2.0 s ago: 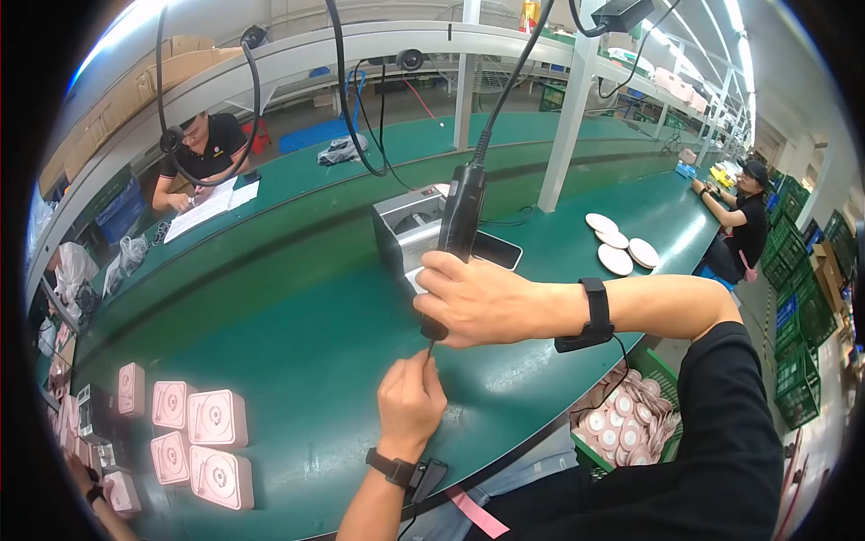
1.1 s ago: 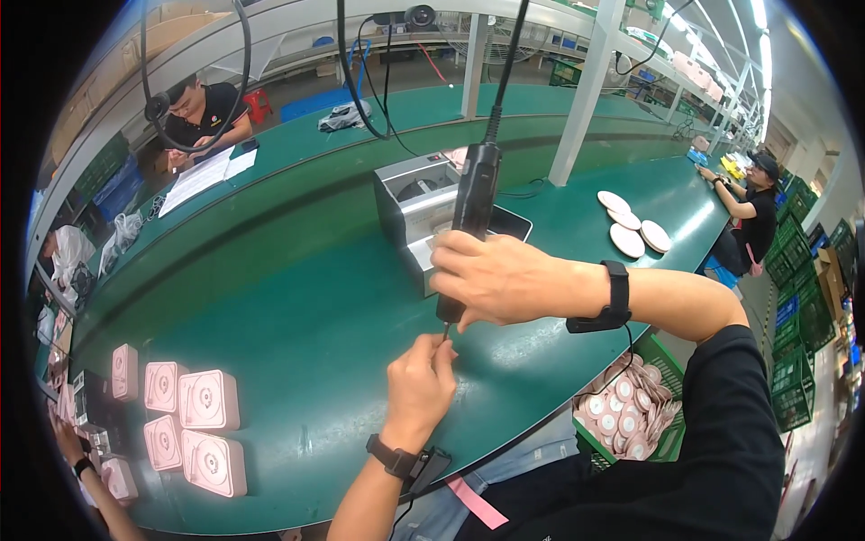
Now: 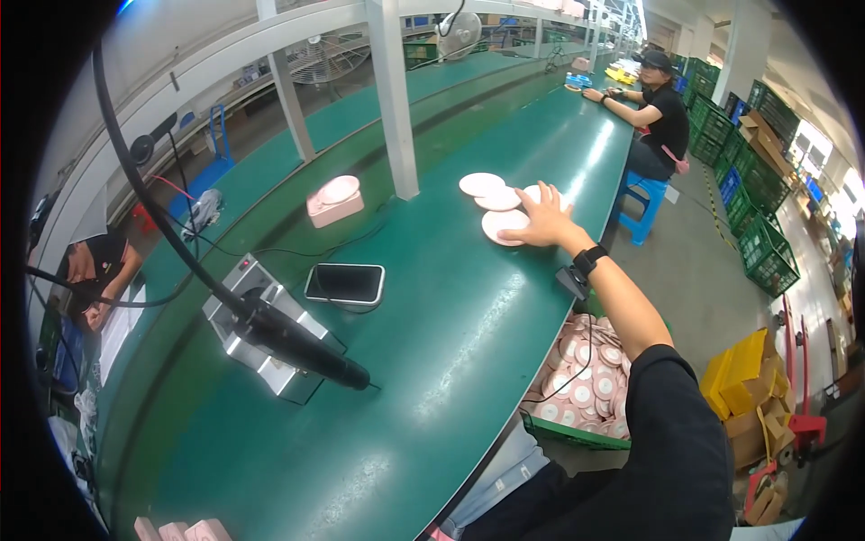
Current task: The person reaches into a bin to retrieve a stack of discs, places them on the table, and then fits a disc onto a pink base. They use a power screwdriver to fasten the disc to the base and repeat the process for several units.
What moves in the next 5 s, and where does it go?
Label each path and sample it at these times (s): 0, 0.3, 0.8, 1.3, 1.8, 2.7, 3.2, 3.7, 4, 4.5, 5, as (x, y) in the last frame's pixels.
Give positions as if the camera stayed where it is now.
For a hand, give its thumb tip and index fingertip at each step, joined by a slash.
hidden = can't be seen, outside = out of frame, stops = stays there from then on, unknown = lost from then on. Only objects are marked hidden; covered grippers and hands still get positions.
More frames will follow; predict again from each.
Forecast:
pink square base: outside outside outside (354, 516) (360, 505) (365, 499) (371, 500) (362, 481) (325, 452) stops
pink square base: (207, 532) (207, 532) (273, 493) (274, 499) (274, 499) (274, 499) (274, 499) (274, 499) (274, 499) (282, 481) (281, 471)
pink disc with white centre: (506, 226) (501, 234) (500, 234) (431, 396) (367, 485) (369, 483) (373, 487) (357, 473) (326, 438) stops
pink disc with white centre: (543, 197) (543, 197) (543, 197) (543, 197) (543, 197) (543, 197) (543, 197) (530, 211) (543, 204) (541, 200) (512, 185)
left hand: outside (259, 525)/(232, 530) (344, 526)/(272, 521) (404, 524)/(326, 489) (411, 509)/(322, 481) (415, 514)/(325, 487) (416, 518)/(324, 489) (393, 493)/(329, 467) (295, 493)/(235, 469) (275, 493)/(236, 483) (278, 495)/(237, 485)
right hand: (503, 237)/(519, 191) (495, 249)/(500, 212) (493, 250)/(499, 225) (496, 379)/(480, 358) (420, 491)/(379, 478) (427, 487)/(382, 463) (457, 478)/(444, 453) (526, 223)/(547, 193) (538, 214)/(543, 197) (543, 207)/(545, 192) (507, 206)/(510, 174)

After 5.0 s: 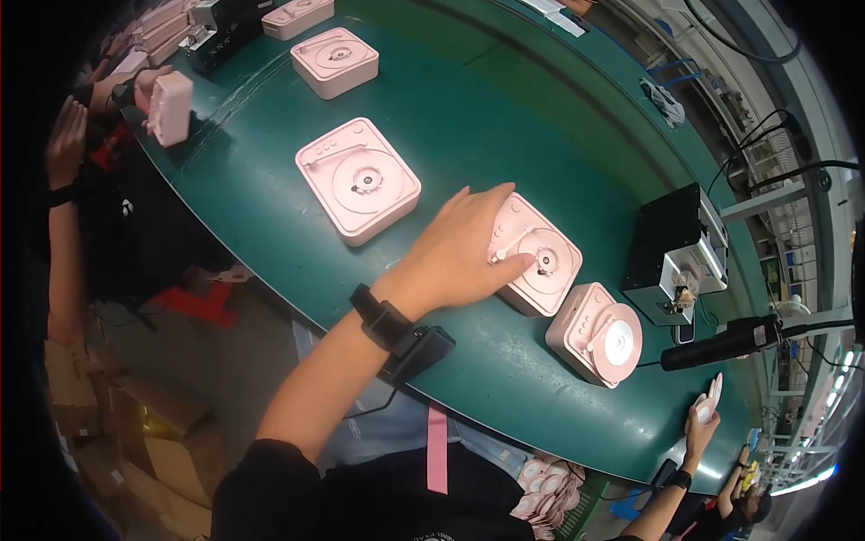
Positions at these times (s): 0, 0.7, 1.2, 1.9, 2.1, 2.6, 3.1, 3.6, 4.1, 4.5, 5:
pink square base: (591, 335) (591, 335) (591, 335) (591, 335) (591, 335) (580, 386) (661, 414) stops
pink square base: (534, 254) (494, 310) (487, 312) (477, 305) (495, 313) (543, 314) (574, 232) (567, 226) stops
pink square base: (358, 180) (358, 180) (358, 180) (358, 180) (358, 180) (358, 180) (358, 180) (308, 174) (553, 374) (562, 389) (554, 386)
pink disc with white centre: (618, 341) (618, 341) (618, 341) (618, 341) (618, 341) (616, 391) (671, 423) stops
pink disc with white centre: (704, 410) (578, 337) (519, 315) (520, 306) (515, 307) (562, 312) (593, 225) stops
pink disc with white centre: hidden (696, 407) (696, 407) (696, 407) (696, 407) (696, 407) (696, 407) (683, 407) (690, 452) (581, 385) (582, 389)
left hand: (522, 261)/(503, 187) (462, 361)/(489, 250) (463, 359)/(482, 238) (452, 352)/(477, 242) (468, 359)/(495, 256) (513, 345)/(547, 277) (540, 229)/(565, 187) (312, 146)/(319, 109) (497, 393)/(559, 323) (527, 412)/(570, 338) (524, 415)/(563, 341)
right hand: (693, 409)/(713, 407) (566, 393)/(604, 323) (507, 369)/(537, 296) (516, 370)/(544, 326) (538, 392)/(566, 344) (545, 403)/(590, 354) (668, 425)/(697, 401) (677, 413)/(681, 419) (700, 466)/(700, 466) (600, 398)/(608, 385) (553, 425)/(604, 388)

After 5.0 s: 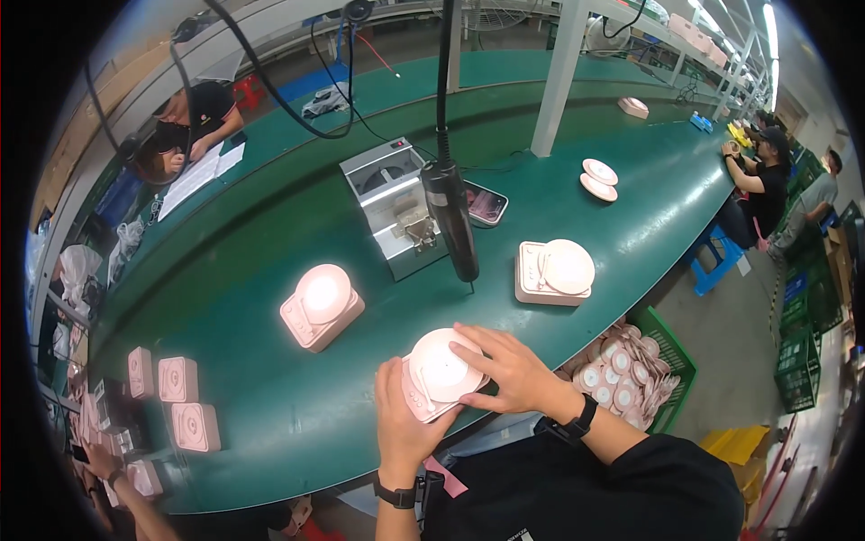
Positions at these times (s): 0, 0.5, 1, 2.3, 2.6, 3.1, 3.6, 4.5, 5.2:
pink square base: (438, 380) (447, 378) (465, 343) (445, 342) stops
pink square base: (195, 426) (195, 426) (195, 426) (355, 422) (366, 423) (369, 425) (365, 424) (360, 422) (367, 420)
pink disc with white centre: (447, 364) (451, 369) (467, 332) stops
pink disc with white centre: (597, 187) (597, 187) (609, 194) (330, 412) (356, 417) (376, 390) (361, 411) (366, 413) (370, 408)
left hand: (457, 408)/(399, 360) (473, 414)/(430, 357) (486, 367)/(451, 318) (320, 418)/(320, 404) (330, 421)/(332, 409) (335, 426)/(336, 410) (335, 427)/(332, 410) (394, 446)/(358, 406) (407, 445)/(363, 397)
right hand: (469, 397)/(457, 346) (592, 215)/(608, 190) (614, 209)/(612, 197) (381, 420)/(344, 405) (400, 422)/(365, 402) (393, 395)/(379, 367) (390, 414)/(377, 380) (579, 204)/(582, 203) (607, 197)/(612, 186)

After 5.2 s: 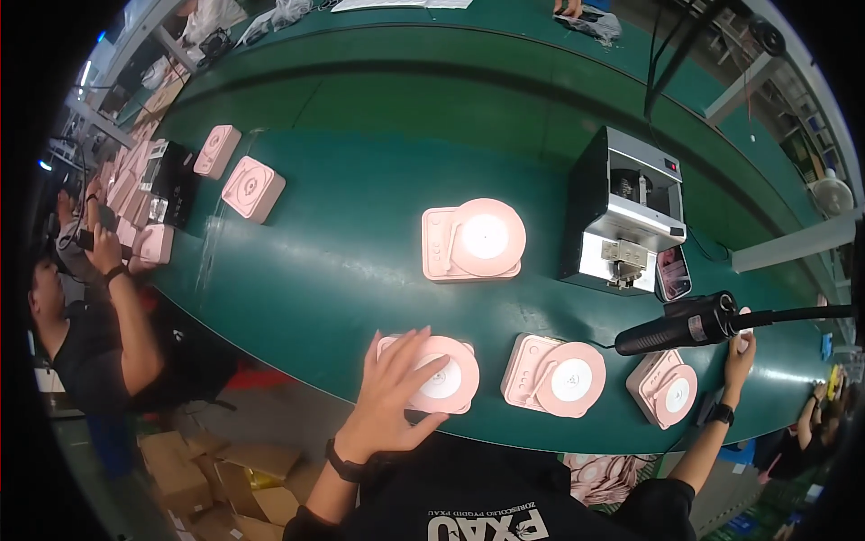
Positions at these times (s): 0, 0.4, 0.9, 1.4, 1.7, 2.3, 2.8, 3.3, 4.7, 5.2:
black power screwdriver: (677, 326) (677, 326) (677, 326) (677, 326) (677, 326) (677, 326) (677, 326) (754, 332) (625, 271) (611, 267)
pink square base: (469, 243) (469, 243) (469, 243) (469, 243) (469, 243) (469, 243) (469, 243) (485, 248) (511, 283) (509, 282)
pink square base: (253, 188) (253, 188) (322, 253) (360, 307) (360, 304) (353, 300) (328, 253) (307, 231) stops
pink disc with white centre: (487, 237) (487, 237) (487, 237) (487, 237) (487, 237) (487, 237) (487, 237) (495, 243) (519, 282) (517, 280)
pink disc with white centre: (745, 326) (773, 360) (455, 303) (354, 299) (358, 300) (347, 296) (322, 249) (307, 226) stops
left hand: (441, 420)/(440, 357) (290, 233)/(263, 190) (331, 256)/(295, 228) (365, 338)/(328, 276) (371, 341)/(359, 279) (356, 331)/(340, 258) (329, 284)/(313, 225) (471, 277)/(493, 210) (499, 327)/(533, 259) (499, 327)/(536, 258)
right hand: (735, 334)/(745, 329) (785, 377)/(785, 373) (506, 309)/(506, 276) (387, 300)/(387, 276) (384, 495)/(376, 481) outside (659, 345)/(737, 334) (715, 296)/(711, 291) (538, 250)/(563, 260) (529, 247)/(553, 252)

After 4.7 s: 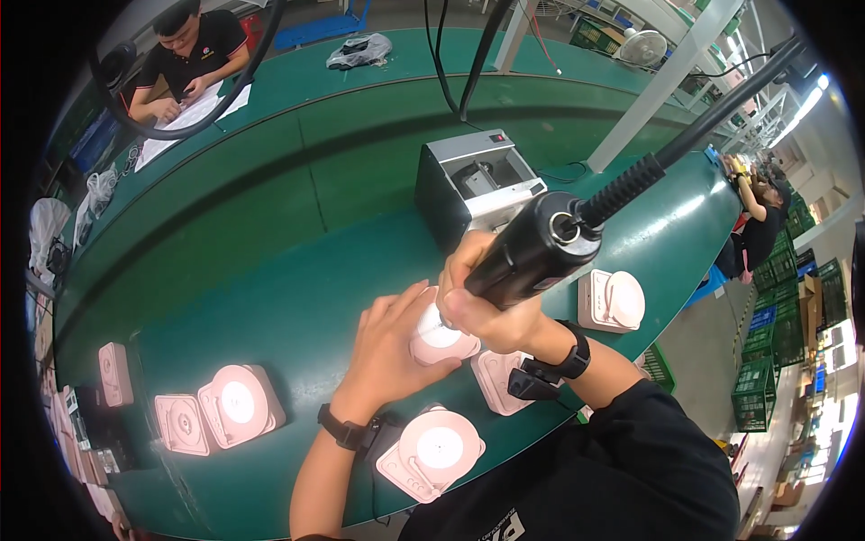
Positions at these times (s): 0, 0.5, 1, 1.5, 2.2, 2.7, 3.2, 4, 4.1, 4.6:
black power screwdriver: (520, 260) (507, 264) (648, 225) (596, 195) (680, 339) (657, 356) (657, 352) (641, 333) (643, 331) hidden
pink square base: (435, 331) (433, 332) (395, 294) (537, 148) stops
pink square base: (508, 379) (508, 379) (508, 379) (525, 371) (529, 373) (525, 369) stops
pink disc with white centre: (441, 326) (439, 327) (407, 286) (545, 144) stops
left hand: (450, 368)/(434, 296) (449, 368)/(436, 293) (398, 332)/(375, 266) (505, 387)/(488, 321) (532, 371)/(529, 354) (523, 368)/(527, 361) (525, 368)/(529, 356) (525, 397)/(527, 330) (525, 397)/(528, 330) (523, 405)/(529, 328)
right hand: (442, 296)/(465, 287) (432, 298)/(453, 287) (559, 229)/(565, 229) (544, 209)/(558, 214) (618, 369)/(625, 345) (580, 381)/(597, 362) (573, 377)/(593, 361) (572, 353)/(587, 344) (571, 352)/(587, 344) unknown

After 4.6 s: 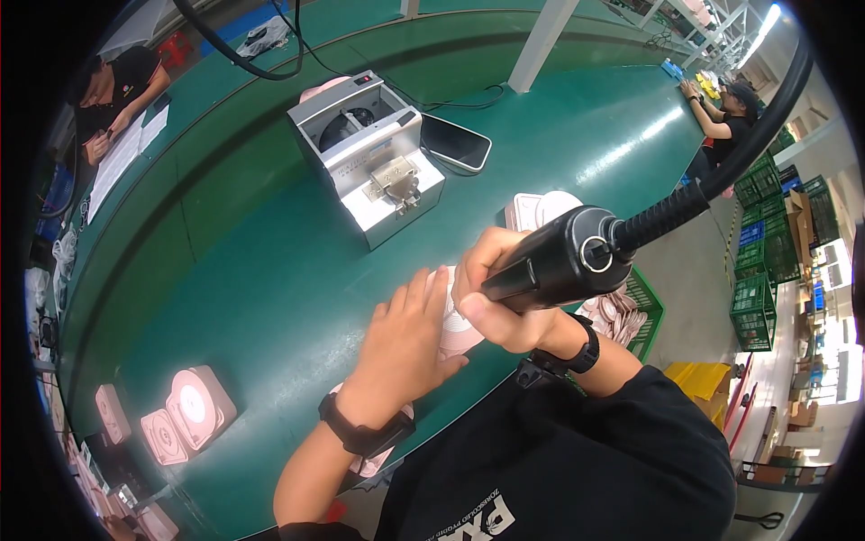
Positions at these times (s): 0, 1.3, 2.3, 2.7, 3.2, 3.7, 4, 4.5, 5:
black power screwdriver: hidden (519, 168) (441, 246) (446, 224) (470, 88) (494, 143) (494, 222) (448, 233) (446, 235)
pink square base: (443, 318) (255, 160) stops
pink square base: (378, 441) (376, 369) (334, 329) (315, 345) (115, 234) stops
pink square base: (200, 407) (200, 407) (200, 407) (200, 407) (202, 404) (322, 332) (386, 300) stops
pink disc with white centre: (458, 308) (260, 146) stops
pink disc with white centre: hidden (379, 364) (348, 318) (334, 330) (140, 208) stops
pink disc with white centre: (192, 403) (192, 403) (192, 403) (192, 403) (196, 400) (333, 323) (399, 293) stops
left hand: (457, 361)/(443, 274) (420, 371)/(370, 319) (427, 339)/(387, 281) (409, 343)/(372, 285) (208, 395)/(170, 377) (366, 347)/(307, 298) (438, 319)/(384, 265) stops

